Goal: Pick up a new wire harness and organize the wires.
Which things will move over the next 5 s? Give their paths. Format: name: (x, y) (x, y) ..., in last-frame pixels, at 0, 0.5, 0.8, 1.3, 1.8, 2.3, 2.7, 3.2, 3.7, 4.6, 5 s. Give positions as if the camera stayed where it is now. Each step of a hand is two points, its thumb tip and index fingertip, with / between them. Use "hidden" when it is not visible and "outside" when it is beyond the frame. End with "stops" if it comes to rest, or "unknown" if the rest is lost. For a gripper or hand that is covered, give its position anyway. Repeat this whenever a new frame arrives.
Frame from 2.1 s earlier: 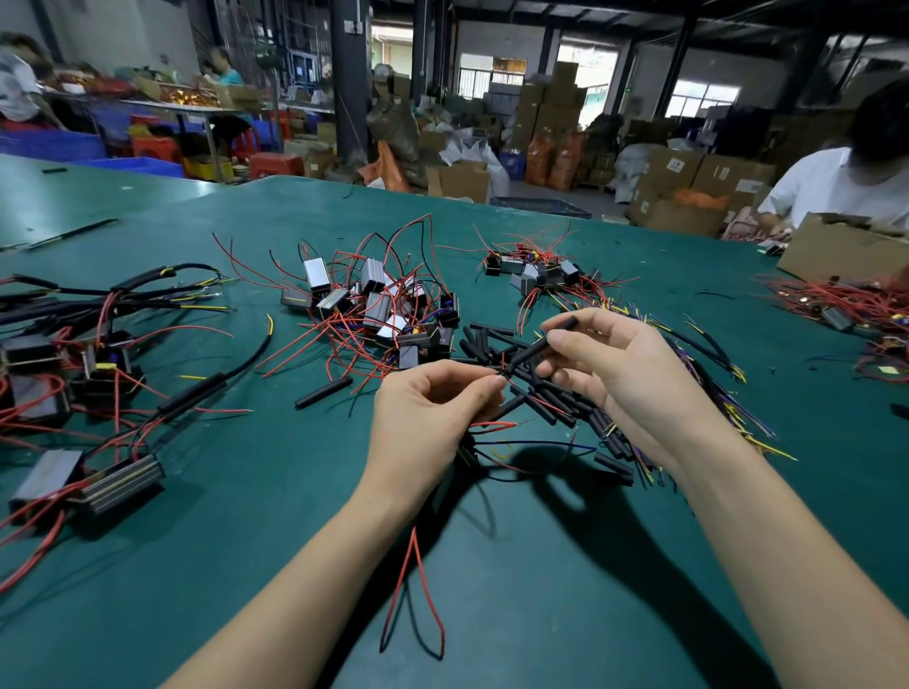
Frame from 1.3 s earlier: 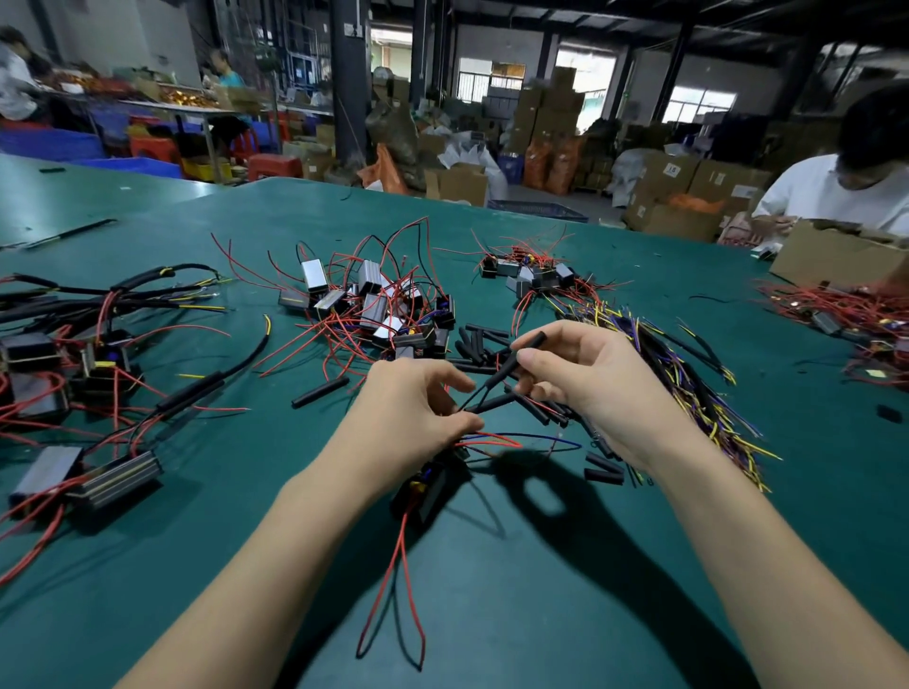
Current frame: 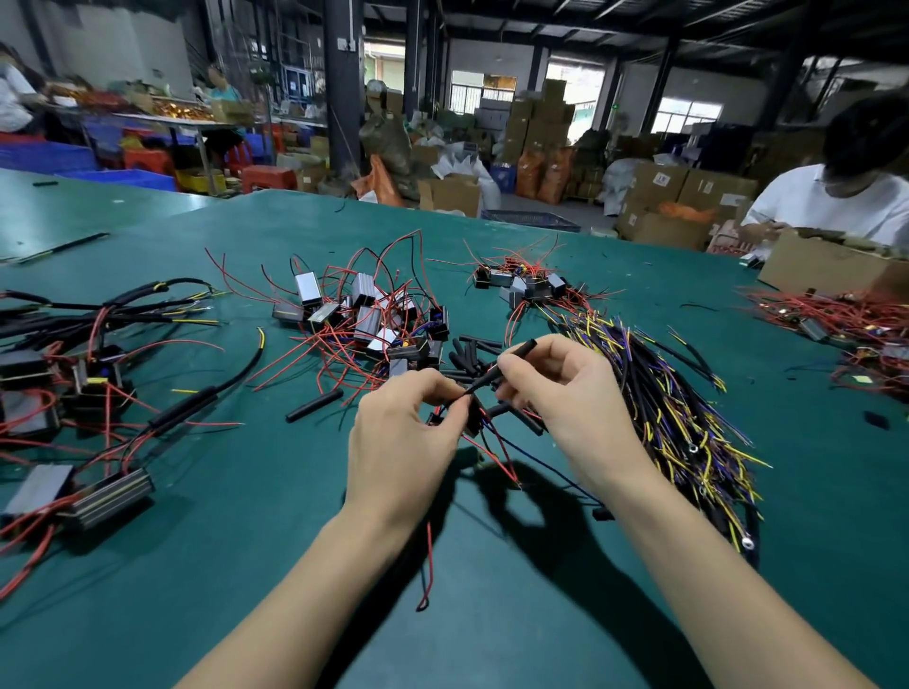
metal module with red and blue wires: (462, 423) (462, 453) (465, 454) (477, 442) (495, 428) (500, 419) (514, 416) (488, 463) (488, 464) (466, 480) (463, 481)
black heat-shrink sleeve: (501, 367) (513, 381) (499, 396) (504, 392) (510, 387) (515, 383) (522, 369) (512, 398) (506, 401) (498, 415) (500, 422)
left hand: (466, 397)/(469, 401) (458, 425)/(464, 429) (460, 422)/(465, 427) (496, 388)/(498, 382) (494, 391)/(499, 392) (497, 394)/(499, 396) (516, 367)/(529, 363) (504, 398)/(512, 405) (502, 401)/(508, 406) (500, 417)/(499, 422) (495, 399)/(496, 394)
right hand: (499, 361)/(505, 367) (508, 376)/(511, 387) (491, 396)/(495, 398) (480, 414)/(478, 415) (493, 387)/(487, 377) (532, 347)/(525, 356) (527, 332)/(527, 349) (519, 369)/(515, 382) (512, 378)/(510, 389) stops

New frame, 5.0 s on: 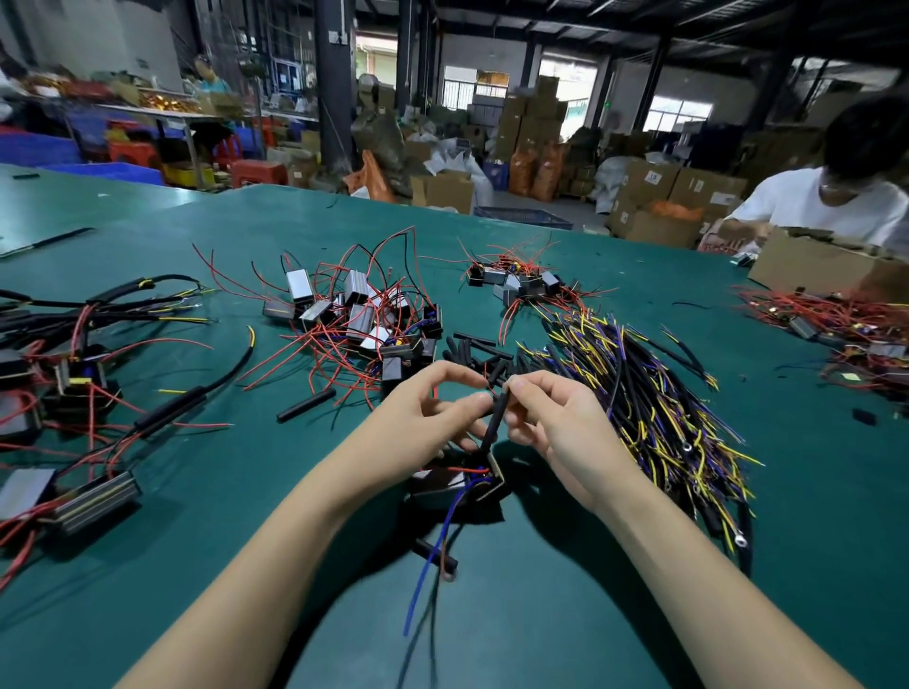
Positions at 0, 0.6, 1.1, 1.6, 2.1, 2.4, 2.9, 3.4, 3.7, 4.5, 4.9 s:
metal module with red and blue wires: (457, 482) (456, 497) (456, 502) (458, 502) (452, 509) (453, 507) (456, 503) (462, 498) (462, 498) (470, 487) (476, 486)
black heat-shrink sleeve: (494, 422) (480, 438) (479, 440) (484, 429) (486, 431) (491, 436) (496, 458) (506, 425) stops
black heat-shrink sleeve: hidden hidden hidden hidden (572, 382) (515, 349) (509, 353) (504, 357) (535, 372) (542, 382) (554, 379)
left hand: (490, 399)/(490, 393) (494, 414)/(479, 427) (493, 414)/(479, 426) (423, 438)/(485, 454) (465, 494)/(498, 457) (486, 430)/(505, 434) (507, 438)/(492, 444) (489, 401)/(503, 393) (483, 390)/(491, 394) (487, 386)/(504, 391) (494, 401)/(506, 398)
right hand: (507, 379)/(501, 394) (497, 388)/(498, 402) (549, 395)/(539, 404) (533, 408)/(548, 430) (562, 374)/(564, 368) (538, 356)/(520, 345) (463, 408)/(457, 408) (522, 358)/(507, 352) (548, 328)/(536, 343) (495, 371)/(483, 380) (501, 383)/(501, 389)

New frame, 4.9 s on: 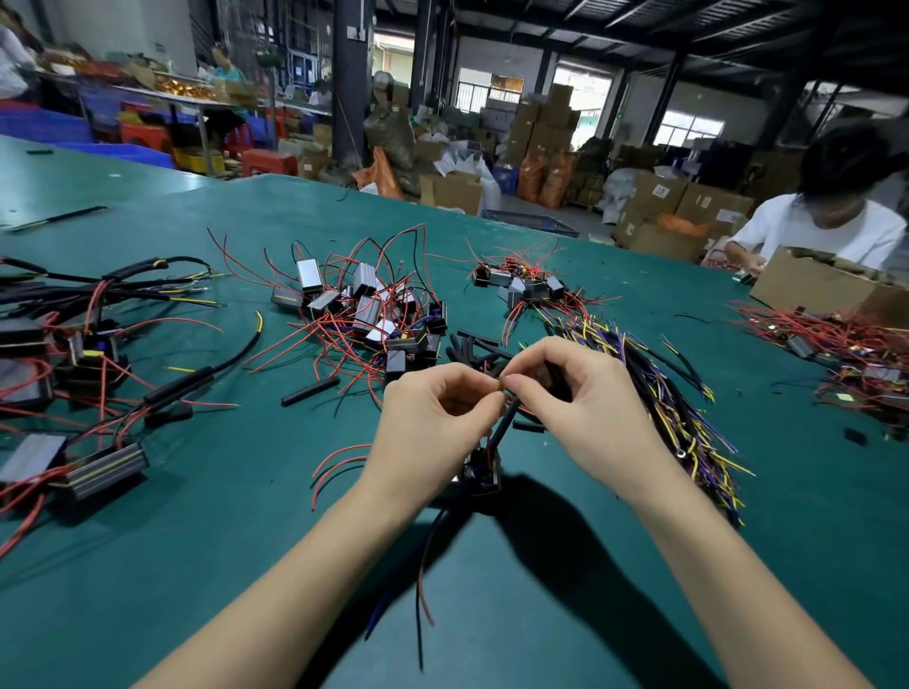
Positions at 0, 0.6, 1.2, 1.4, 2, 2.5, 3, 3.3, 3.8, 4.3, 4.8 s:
black heat-shrink sleeve: (503, 425) (508, 422) (508, 423) (510, 422) (522, 422) (514, 425) (502, 434) (504, 434) (501, 432) (502, 431) (510, 436)
black heat-shrink sleeve: (557, 378) (576, 370) (529, 368) (527, 373) (536, 375) (535, 368) (533, 382) (534, 382) (542, 377) (530, 373) (533, 383)
left hand: (497, 396)/(508, 394) (496, 388)/(503, 399) (497, 385)/(502, 399) (499, 386)/(505, 399) (502, 403)/(514, 406) (506, 390)/(509, 405) (509, 402)/(517, 410) (505, 396)/(517, 408) (505, 393)/(514, 398) (508, 395)/(511, 401) (504, 403)/(514, 413)
right hand: (504, 379)/(504, 384) (582, 318)/(558, 303) (542, 334)/(532, 335) (540, 339)/(527, 340) (548, 339)/(535, 340) (548, 338)/(536, 337) (534, 352)/(523, 355) (533, 357)/(519, 357) (558, 344)/(545, 341) (546, 345)/(535, 344) (532, 358)/(522, 359)

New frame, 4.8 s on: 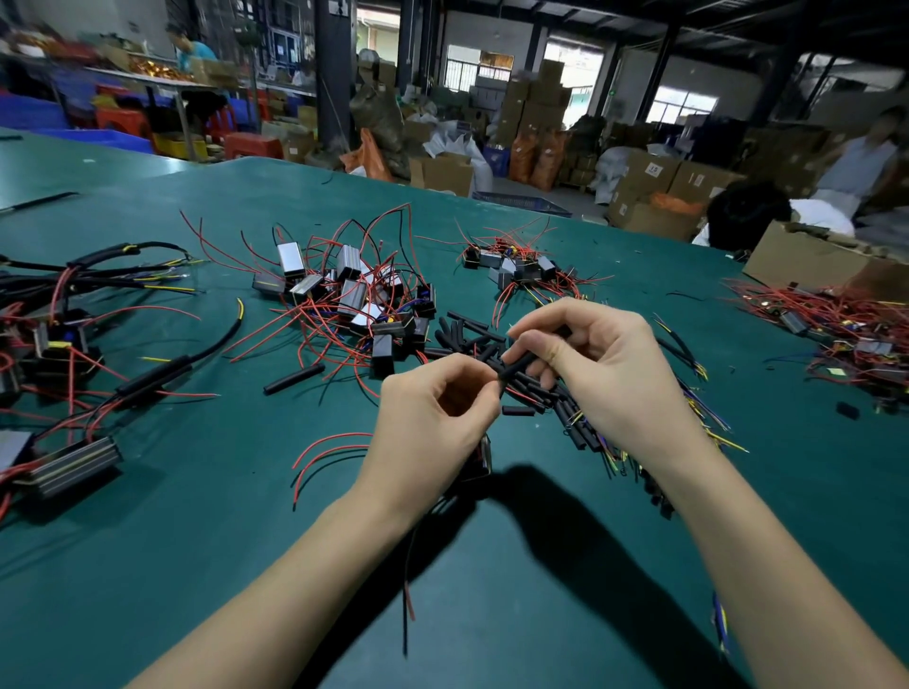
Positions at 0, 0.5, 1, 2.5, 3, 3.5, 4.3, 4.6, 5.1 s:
metal module with red and blue wires: (474, 463) (474, 465) (477, 463) (464, 465) (465, 473) (456, 480) (469, 478) stops
black heat-shrink sleeve: (499, 419) (508, 424) (517, 428) hidden (506, 428) (505, 417) (514, 416) stops
black heat-shrink sleeve: (521, 364) (523, 375) (515, 384) (506, 397) (494, 405) (490, 417) (482, 437) stops
left hand: (493, 386)/(503, 396) (516, 417)/(484, 391) (508, 421)/(494, 395) (515, 405)/(515, 394) (502, 406)/(497, 410) (501, 407)/(494, 410) (503, 383)/(503, 397) (514, 392)/(516, 404) (501, 383)/(504, 399)
right hand: (521, 338)/(510, 339) (513, 354)/(503, 355) (495, 373)/(508, 366) (488, 425)/(504, 444) (498, 396)/(498, 396) (509, 365)/(509, 375) (637, 277)/(625, 292) (604, 356)/(621, 364) (588, 342)/(581, 353)

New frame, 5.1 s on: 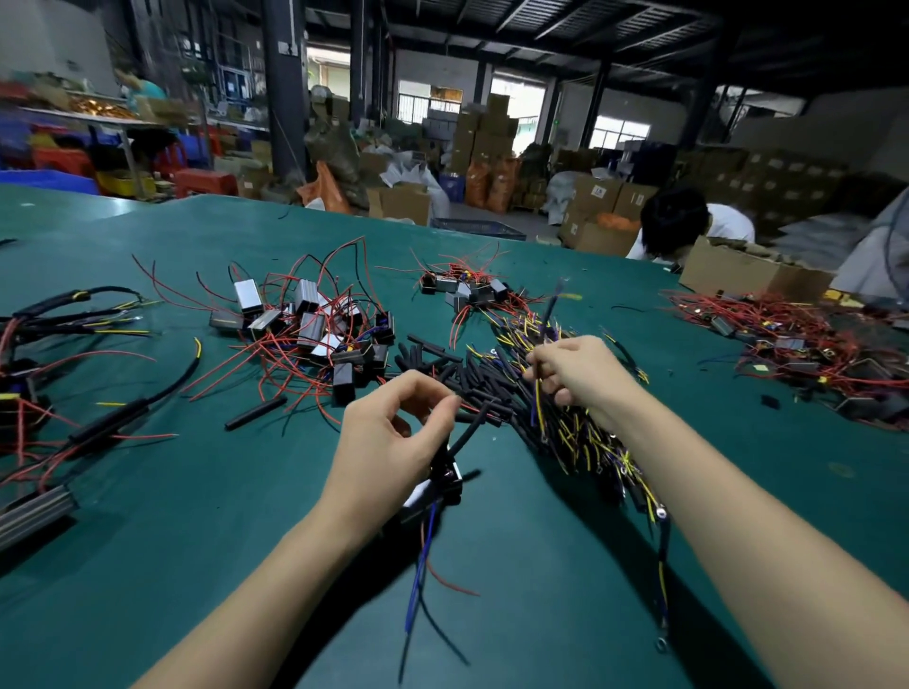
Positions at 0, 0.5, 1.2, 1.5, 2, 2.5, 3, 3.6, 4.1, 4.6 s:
black heat-shrink sleeve: (467, 432) (466, 433) (466, 433) (467, 436) (466, 431) (462, 442) hidden hidden (469, 450) (473, 444)
black heat-shrink sleeve: (440, 453) (440, 441) (442, 433) (445, 437) (434, 429) (442, 415) (455, 419) (464, 429) hidden hidden
black cable with yellow and purple wires: (541, 355) (537, 433) (508, 445) (516, 459) (522, 439) (528, 448) (540, 452) (534, 438) (532, 435) (526, 417)
left hand: (453, 401)/(455, 415) (447, 398)/(449, 407) (452, 397)/(452, 408) (459, 401)/(458, 412) (435, 389)/(443, 402) (471, 411)/(476, 405) (482, 424)/(481, 437) (486, 434)/(485, 446) (477, 419)/(480, 431) (477, 409)/(479, 391)
right hand: (534, 357)/(529, 367) (517, 404)/(503, 420) (513, 450)/(501, 467) (494, 430)/(487, 427) (490, 384)/(482, 384) (478, 406)/(469, 411) (486, 432)/(488, 444) (496, 407)/(499, 419) (485, 433)/(486, 446) (495, 407)/(495, 418)

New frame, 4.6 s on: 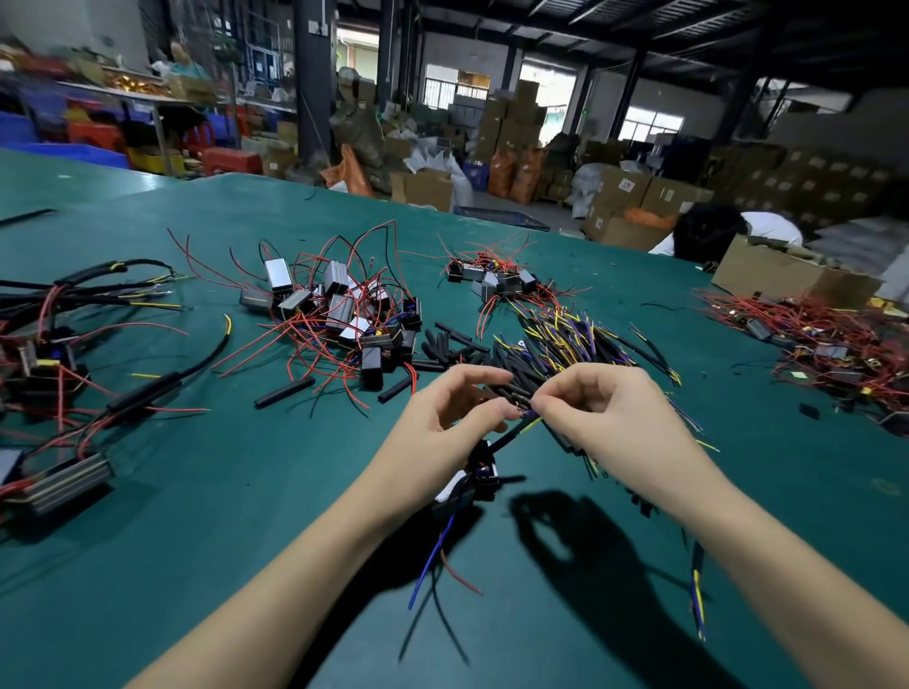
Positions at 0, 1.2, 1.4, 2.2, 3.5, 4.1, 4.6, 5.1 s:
metal module with red and blue wires: (466, 484) (459, 486) (460, 485) (454, 503) hidden hidden hidden (428, 512)
black heat-shrink sleeve: (507, 436) (509, 440) (507, 440) (520, 448) (513, 437) (510, 463) (514, 439) (509, 461)
black heat-shrink sleeve: hidden (488, 432) (487, 431) hidden hidden hidden hidden (473, 457)
black cable with yellow and purple wires: (564, 412) (559, 408) (559, 411) (567, 432) (557, 426) (566, 438) stops
left hand: (513, 401)/(516, 383) (496, 396)/(502, 412) (509, 399)/(507, 415) (505, 422)/(513, 424) (508, 418)/(503, 423) (512, 421)/(512, 431) (510, 410)/(513, 421) (526, 427)/(525, 436)
right hand: (531, 400)/(531, 412) (508, 403)/(503, 409) (516, 399)/(509, 403) (520, 415)/(521, 423) (509, 424)/(526, 432) (515, 424)/(538, 434) (521, 409)/(520, 422) (545, 404)/(525, 404)

